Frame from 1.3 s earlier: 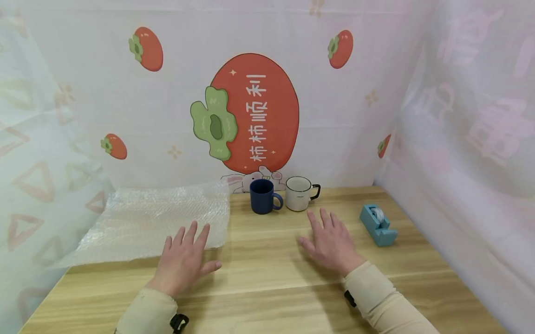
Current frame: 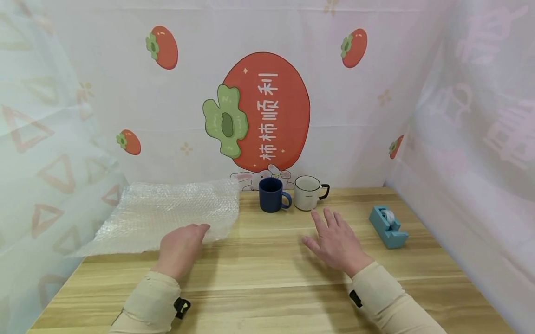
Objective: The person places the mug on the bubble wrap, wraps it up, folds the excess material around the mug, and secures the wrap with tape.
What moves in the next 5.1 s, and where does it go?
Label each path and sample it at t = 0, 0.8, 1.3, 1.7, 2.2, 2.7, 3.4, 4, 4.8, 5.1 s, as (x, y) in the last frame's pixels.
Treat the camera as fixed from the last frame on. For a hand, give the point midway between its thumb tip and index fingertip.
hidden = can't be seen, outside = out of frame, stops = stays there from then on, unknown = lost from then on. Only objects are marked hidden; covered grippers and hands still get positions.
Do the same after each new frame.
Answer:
clear bubble wrap sheet: (168, 213) (165, 200) (167, 195) (176, 201) (201, 212) (217, 224) (227, 230) (252, 229) (286, 248) (297, 255)
left hand: (198, 235) (184, 208) (190, 205) (203, 209) (226, 221) (252, 240) (263, 255) (235, 255) (228, 285) (253, 309)

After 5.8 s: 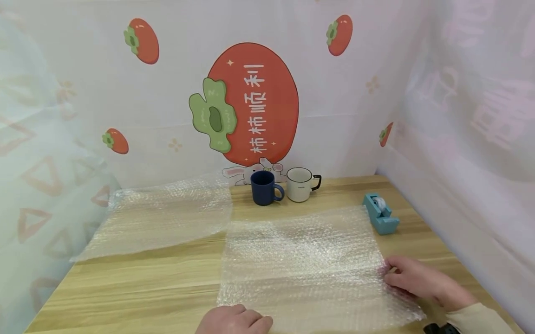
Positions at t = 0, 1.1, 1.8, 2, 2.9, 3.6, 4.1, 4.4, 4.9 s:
left hand: outside (247, 317) (246, 320) (245, 320) (251, 322) stops
right hand: (381, 280) (378, 280) (376, 237) (355, 214) (284, 192) (273, 192) (270, 198) stops

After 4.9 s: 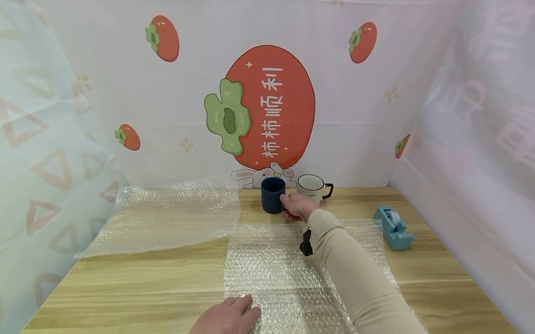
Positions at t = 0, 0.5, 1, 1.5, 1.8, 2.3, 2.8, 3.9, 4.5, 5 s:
dark blue mug: (273, 195) (275, 192) (276, 186) (282, 190) (286, 196) (299, 230) (309, 255) (308, 269) stops
left hand: (258, 331) (258, 330) (259, 331) (258, 331) (259, 332) (259, 332) (253, 332) (260, 333) (253, 329) outside
right hand: (278, 203) (279, 200) (283, 197) (293, 204) (297, 212) (312, 246) (322, 275) (322, 292) stops

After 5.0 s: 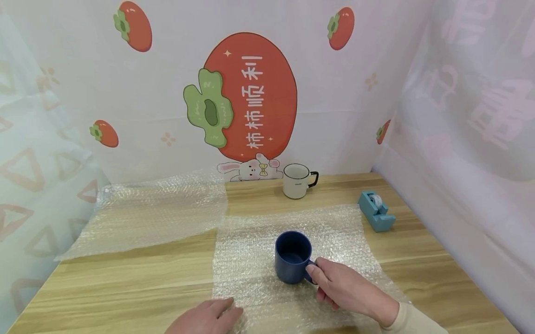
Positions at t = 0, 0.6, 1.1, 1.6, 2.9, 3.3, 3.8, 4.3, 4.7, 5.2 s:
clear bubble wrap sheet: (299, 267) (299, 268) (299, 266) (302, 262) (308, 256) stops
left hand: (239, 329) outside (230, 331) (227, 280) (255, 231) (259, 226) (264, 224) (269, 223) (273, 222) (282, 254)
right hand: (309, 279) (309, 279) (309, 278) (308, 276) (310, 276) (314, 259) (291, 256) (284, 262) stops

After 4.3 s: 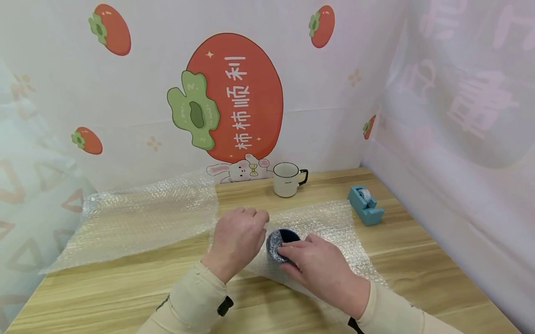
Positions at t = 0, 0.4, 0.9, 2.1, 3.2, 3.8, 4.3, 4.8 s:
clear bubble wrap sheet: (299, 252) (299, 252) (300, 252) (301, 254) (310, 260) (311, 263) (310, 261) (305, 259)
left hand: (259, 223) (263, 222) (273, 254) (276, 267) (269, 267) (265, 264) stops
right hand: (275, 262) (275, 263) (277, 265) (324, 227) (350, 233) (348, 250) (345, 246) (330, 240)

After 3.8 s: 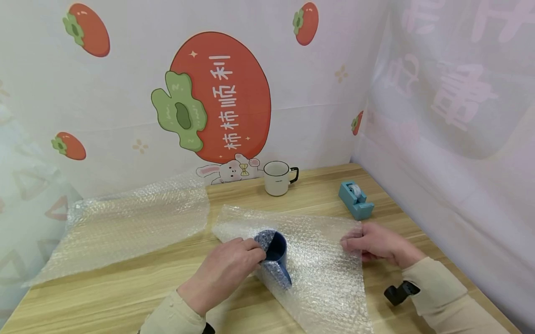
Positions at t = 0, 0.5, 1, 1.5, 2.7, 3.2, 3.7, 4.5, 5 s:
clear bubble wrap sheet: (302, 261) (301, 259) (296, 258) (289, 256) (275, 262) stops
right hand: (339, 247) (335, 243) (320, 237) (299, 228) (274, 245) (269, 247) (270, 254) stops

